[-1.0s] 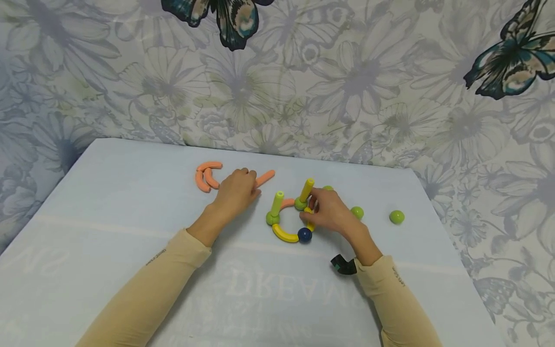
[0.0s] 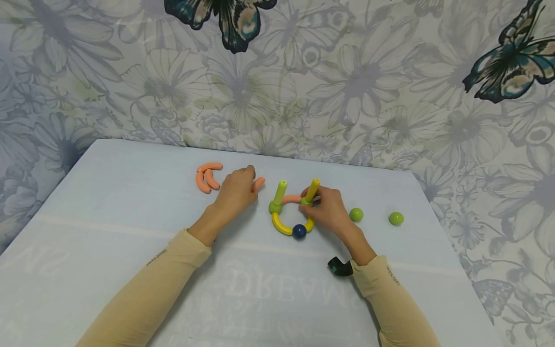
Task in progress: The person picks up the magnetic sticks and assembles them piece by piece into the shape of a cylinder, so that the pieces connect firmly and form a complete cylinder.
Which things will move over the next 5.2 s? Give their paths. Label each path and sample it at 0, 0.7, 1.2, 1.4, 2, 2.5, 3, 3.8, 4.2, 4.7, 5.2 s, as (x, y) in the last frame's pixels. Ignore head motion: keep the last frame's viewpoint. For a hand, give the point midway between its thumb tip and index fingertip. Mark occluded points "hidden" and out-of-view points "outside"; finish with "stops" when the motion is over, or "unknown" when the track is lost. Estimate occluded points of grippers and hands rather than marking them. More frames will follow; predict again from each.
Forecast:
straight pink magnetic stick: (258, 184) (269, 165) (302, 201) (303, 213) (303, 214) (302, 214) (303, 214) (303, 214) (303, 214) (302, 215) (299, 211)
green magnetic ball: hidden hidden hidden hidden hidden (330, 195) (328, 196) (323, 173) (322, 172) (322, 171) (318, 168)
left hand: (248, 186) (265, 169) (298, 207) (297, 216) (286, 213) (267, 184) (274, 199) stops
right hand: (294, 202) (298, 199) (299, 198) (299, 199) (304, 197) (320, 190) (321, 193) (317, 172) (314, 172) (330, 166) (341, 205)

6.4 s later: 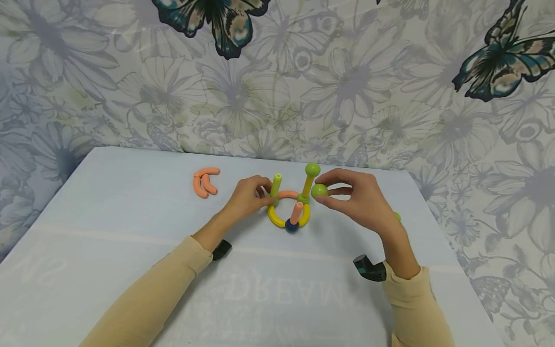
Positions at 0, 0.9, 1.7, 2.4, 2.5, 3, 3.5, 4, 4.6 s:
magnetic ring structure with upright sticks: (290, 205) (289, 205) (290, 205) (290, 205) (289, 205) (290, 208) (287, 213) (292, 219) (296, 224)
straight pink magnetic stick: (297, 213) (296, 212) (296, 212) (296, 214) (295, 215) (282, 216) (271, 215) (275, 219) (277, 222)
green magnetic ball: (312, 170) (312, 170) (313, 170) (313, 170) (313, 172) (317, 184) (313, 196) (320, 205) (323, 213)
green magnetic ball: (319, 192) (300, 195) (301, 197) (301, 197) (300, 199) (285, 200) (274, 199) (279, 203) (281, 206)
left hand: (268, 197) (268, 197) (268, 198) (268, 203) (268, 203) (265, 202) (262, 205) (269, 210) (273, 215)
right hand: (311, 192) (291, 197) (315, 186) (299, 199) (300, 200) (307, 206) (305, 212) (287, 205) (286, 211)

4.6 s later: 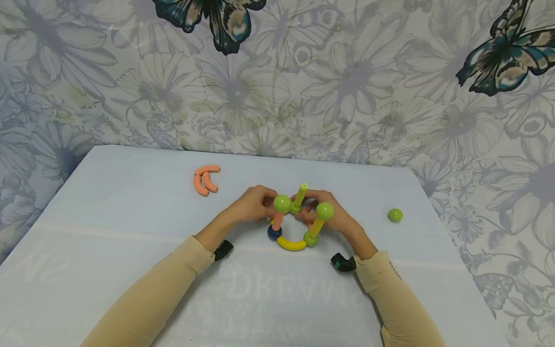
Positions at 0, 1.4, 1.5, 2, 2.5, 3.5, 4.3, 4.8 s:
magnetic ring structure with upright sticks: (297, 222) (314, 196) (314, 196) (308, 195) (299, 199) (282, 204) (278, 205) (278, 205)
straight pink magnetic stick: (277, 221) (301, 177) (301, 177) (298, 176) (289, 178) (273, 181) stops
green magnetic ball: (324, 211) (330, 184) (329, 184) (321, 184) (308, 187) (287, 191) (281, 194) (281, 195)
green magnetic ball: (282, 204) (308, 161) (308, 161) (305, 161) (296, 162) (278, 165) (271, 163) (270, 163)
curved pink magnetic stick: (198, 186) (198, 186) (198, 186) (199, 187) (193, 191) (256, 182) (266, 180) (264, 180)
left hand: (273, 213) (261, 195) (256, 190) (192, 177) (192, 183) (253, 176) (260, 172) (249, 165)
right hand: (286, 209) (319, 189) (318, 189) (315, 193) (306, 198) (287, 203) stops

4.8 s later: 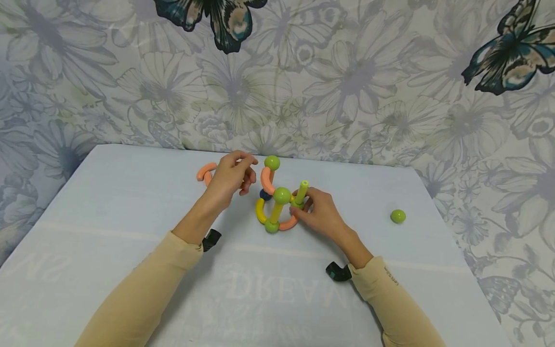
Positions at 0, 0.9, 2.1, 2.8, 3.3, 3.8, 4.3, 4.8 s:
magnetic ring structure with upright sticks: (279, 205) (274, 205) (271, 202) (277, 204) (280, 205) (280, 206) (286, 211) (297, 223)
straight pink magnetic stick: (271, 178) (268, 174) (266, 172) (269, 173) (273, 175) (274, 176) (284, 182) (302, 195)
green magnetic ball: (282, 196) (268, 192) (263, 188) (271, 190) (277, 192) (278, 192) (281, 199) (292, 209)
green magnetic ball: (271, 163) (271, 159) (268, 156) (273, 158) (276, 160) (277, 160) (289, 166) (310, 179)
green magnetic ball: (398, 216) (398, 216) (381, 200) (320, 173) (307, 180) (306, 181) (314, 193) (327, 212)
curved pink magnetic stick: (265, 180) (259, 174) (255, 171) (262, 173) (265, 175) (266, 176) (274, 179) (291, 187)
left hand: (250, 165) (249, 200) (246, 196) (251, 200) (255, 201) (256, 203) (262, 207) (272, 215)
right hand: (285, 204) (294, 207) (366, 200) (313, 173) (300, 180) (294, 194) (296, 201) (292, 207)

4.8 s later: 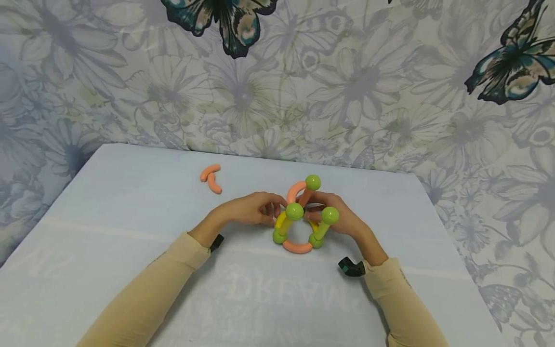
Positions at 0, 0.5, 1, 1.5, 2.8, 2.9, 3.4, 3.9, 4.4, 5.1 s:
magnetic ring structure with upright sticks: (299, 226) (303, 228) (299, 217) (294, 210) (295, 210) (294, 210) (285, 205) (285, 204) (282, 204) (280, 204)
straight pink magnetic stick: (305, 198) (310, 199) (317, 196) (316, 197) (316, 198) (316, 198) (310, 199) (309, 199) (305, 199) (302, 202)
green magnetic ball: (295, 212) (298, 213) (288, 189) (286, 174) (285, 175) (285, 175) (282, 168) (281, 167) stops
green magnetic ball: (313, 182) (318, 184) (326, 183) (325, 183) (324, 183) (324, 183) (318, 184) (316, 185) (312, 185) (308, 187)
green magnetic ball: (330, 216) (334, 220) (314, 213) (300, 205) (299, 204) (299, 204) (284, 196) (282, 195) (277, 193) (271, 193)
curved pink magnetic stick: (294, 190) (299, 192) (306, 178) (306, 172) (305, 172) (305, 172) (302, 170) stops
curved pink magnetic stick: (209, 170) (209, 170) (209, 170) (209, 170) (214, 168) (213, 168) (208, 169) (208, 155) (262, 176) (266, 173)
left hand: (275, 217) (283, 227) (272, 207) (264, 200) (202, 174) (201, 173) (201, 170) (203, 160) (257, 176) (263, 173)
right hand: (294, 210) (295, 214) (298, 209) (301, 210) (304, 218) (304, 219) (294, 219) (294, 218) (289, 217) (287, 217)

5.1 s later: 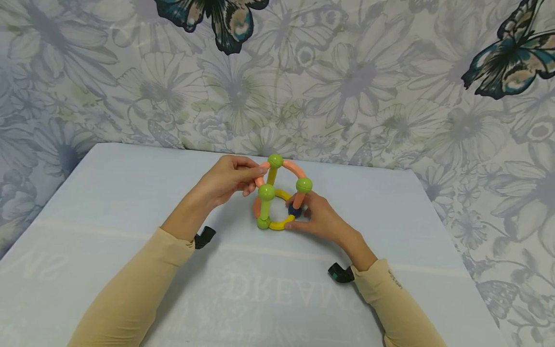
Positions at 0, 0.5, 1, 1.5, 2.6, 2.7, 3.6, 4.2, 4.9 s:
straight pink magnetic stick: (298, 200) (298, 202) (297, 203) (297, 201) (291, 211) (291, 211) (282, 213) stops
green magnetic ball: (276, 161) (275, 161) (278, 160) (287, 155) (302, 163) (303, 164) (311, 174) stops
green magnetic ball: (304, 185) (303, 186) (303, 187) (300, 185) (294, 194) (294, 194) (284, 195) stops
green magnetic ball: (266, 192) (265, 192) (264, 189) (262, 177) (265, 171) (266, 170) (273, 164) stops
curved pink magnetic stick: (295, 169) (295, 169) (296, 169) (302, 168) (309, 181) (309, 181) (305, 191) stops
curved pink magnetic stick: (261, 172) (260, 172) (262, 169) (270, 158) (282, 160) (284, 159) (294, 162) stops
curved pink magnetic stick: (208, 182) (208, 182) (208, 182) (208, 182) (208, 182) (208, 182) (208, 182) (209, 184) (227, 178)
left hand: (259, 172) (251, 206) (254, 221) (255, 210) (257, 205) (258, 203) (256, 197) (202, 172) (225, 178)
right hand: (284, 216) (286, 212) (286, 213) (285, 212) (292, 207) (293, 199) (289, 201) stops

